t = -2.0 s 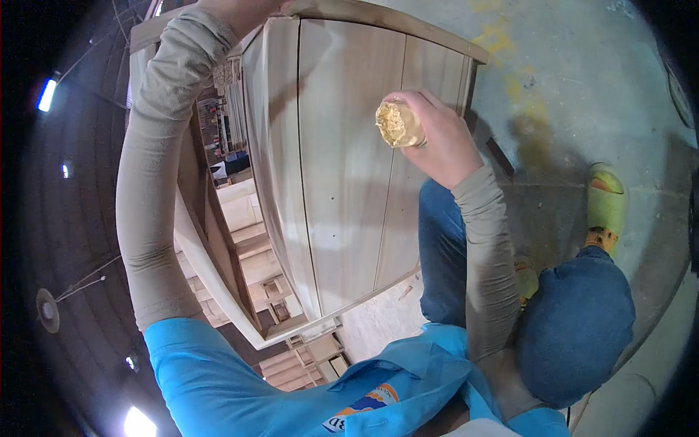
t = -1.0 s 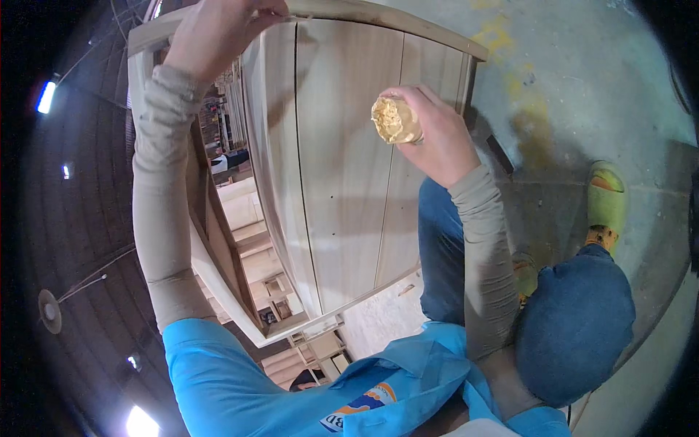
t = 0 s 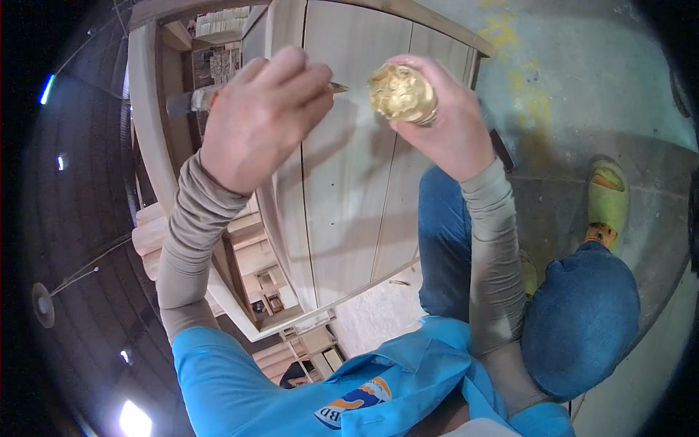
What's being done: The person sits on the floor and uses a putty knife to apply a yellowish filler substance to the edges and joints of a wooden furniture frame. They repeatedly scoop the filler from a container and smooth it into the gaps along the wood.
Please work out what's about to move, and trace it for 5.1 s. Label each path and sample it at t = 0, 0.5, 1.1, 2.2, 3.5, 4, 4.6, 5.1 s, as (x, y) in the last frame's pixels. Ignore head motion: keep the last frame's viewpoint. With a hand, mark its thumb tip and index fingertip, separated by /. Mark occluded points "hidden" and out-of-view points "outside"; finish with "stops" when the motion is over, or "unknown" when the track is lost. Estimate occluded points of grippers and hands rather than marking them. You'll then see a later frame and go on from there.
container of yellow filler: (403, 94) (406, 90) (415, 81) (412, 86) stops
left hand: (304, 116)/(327, 88) (301, 95)/(302, 86) outside outside outside outside outside outside
right hand: (399, 112)/(396, 63) (405, 106)/(402, 58) (413, 100)/(414, 51) (411, 102)/(410, 56) stops

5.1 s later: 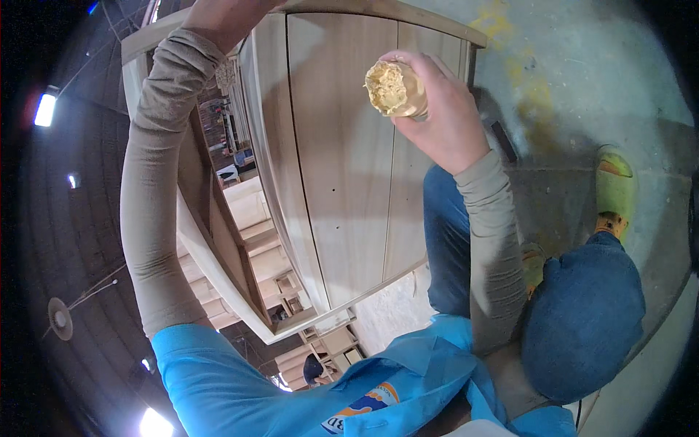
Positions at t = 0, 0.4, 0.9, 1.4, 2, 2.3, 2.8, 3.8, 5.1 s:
container of yellow filler: (395, 90) (396, 90) (394, 91) (398, 88) (399, 90) (396, 93) (403, 94) (422, 89) outside
small putty knife: hidden hidden hidden hidden hidden (227, 26) (236, 32) (243, 50) (282, 40)
left hand: (266, 8)/(258, 11) (254, 6)/(249, 10) (230, 8)/(223, 14) (250, 6)/(241, 13) (233, 6)/(224, 15) (212, 22)/(212, 24) (227, 46)/(223, 37) (244, 55)/(241, 50) (284, 52)/(286, 38)
right hand: (398, 104)/(389, 62) (398, 105)/(390, 63) (399, 105)/(389, 62) (399, 105)/(391, 60) (400, 102)/(392, 61) (397, 113)/(390, 61) (402, 112)/(395, 64) (420, 113)/(409, 64) (383, 16)/outside

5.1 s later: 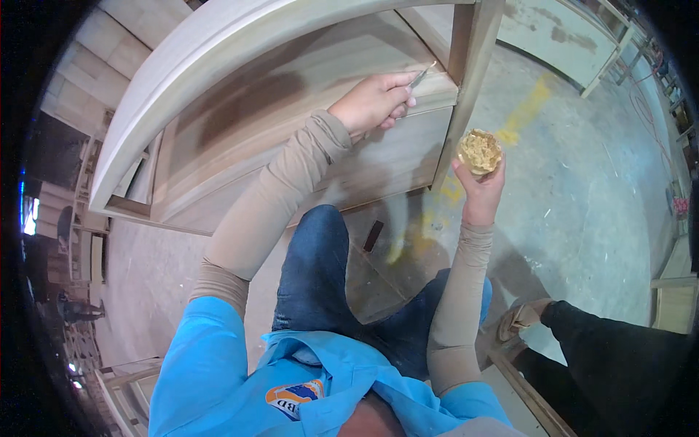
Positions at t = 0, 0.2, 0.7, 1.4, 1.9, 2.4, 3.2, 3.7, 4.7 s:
container of yellow filler: (479, 153) (469, 150) (443, 152) (444, 152) (443, 156) (443, 154) (447, 153) (448, 153) (453, 155)
small putty knife: (419, 78) (423, 78) (439, 76) (433, 129) (417, 103) (411, 103) (397, 96) (411, 110) (444, 126)
left hand: (412, 89)/(418, 73) (419, 90)/(427, 79) (433, 87)/(437, 78) (452, 99)/(437, 115) (443, 82)/(432, 96) (444, 81)/(435, 98) (441, 81)/(421, 95) (441, 94)/(445, 94) (457, 100)/(456, 89)
right hand: (451, 160)/(481, 134) (444, 160)/(473, 128) (426, 172)/(439, 129) (424, 171)/(442, 129) (425, 175)/(441, 133) (426, 173)/(442, 133) (430, 171)/(447, 131) stops

